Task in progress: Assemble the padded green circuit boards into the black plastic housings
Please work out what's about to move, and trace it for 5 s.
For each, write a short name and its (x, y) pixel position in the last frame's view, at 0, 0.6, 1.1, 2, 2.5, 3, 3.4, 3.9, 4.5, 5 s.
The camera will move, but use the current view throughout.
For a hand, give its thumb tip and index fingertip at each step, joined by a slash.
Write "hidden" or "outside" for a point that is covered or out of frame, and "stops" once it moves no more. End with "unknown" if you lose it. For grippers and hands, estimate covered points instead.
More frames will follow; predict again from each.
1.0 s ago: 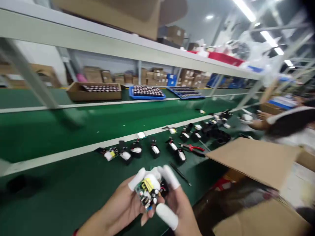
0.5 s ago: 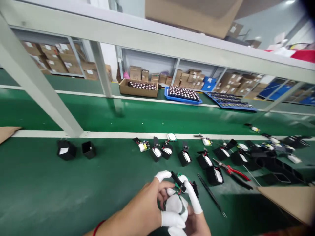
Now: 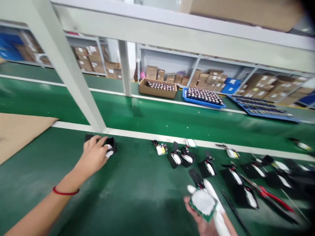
padded green circuit board with black cover: (203, 203) (199, 192) (197, 201) (182, 190) (178, 189) (181, 198) (183, 203) (182, 205) (182, 206) (184, 210)
black plastic housing: (138, 163) (167, 185) (168, 194) (168, 183) (166, 177) (167, 180) (167, 178) (167, 179) (167, 181) (168, 184)
right hand: (190, 180)/(185, 155) (211, 196)/(208, 173) (202, 211)/(214, 184) (184, 199)/(209, 174) (180, 206)/(207, 176) unknown

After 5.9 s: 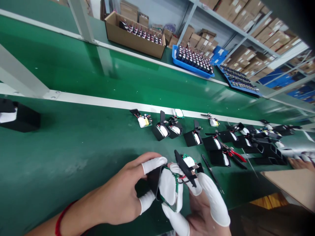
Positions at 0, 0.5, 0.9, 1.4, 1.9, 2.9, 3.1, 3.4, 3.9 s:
padded green circuit board with black cover: (168, 186) (169, 187) (168, 187) (167, 184) (162, 181) (161, 178) stops
left hand: (154, 188)/(173, 164) (155, 190)/(174, 167) (155, 190)/(173, 166) (157, 187)/(175, 166) (159, 184)/(165, 161) (156, 172)/(160, 177) (157, 171)/(161, 176) (156, 171)/(160, 176) (156, 170)/(162, 172)
right hand: (168, 214)/(188, 177) (173, 214)/(187, 187) (172, 213)/(191, 184) (171, 205)/(177, 173) (169, 192)/(180, 162) (169, 178)/(168, 163) (163, 178)/(163, 166) (170, 176)/(166, 165) (164, 171)/(162, 166)

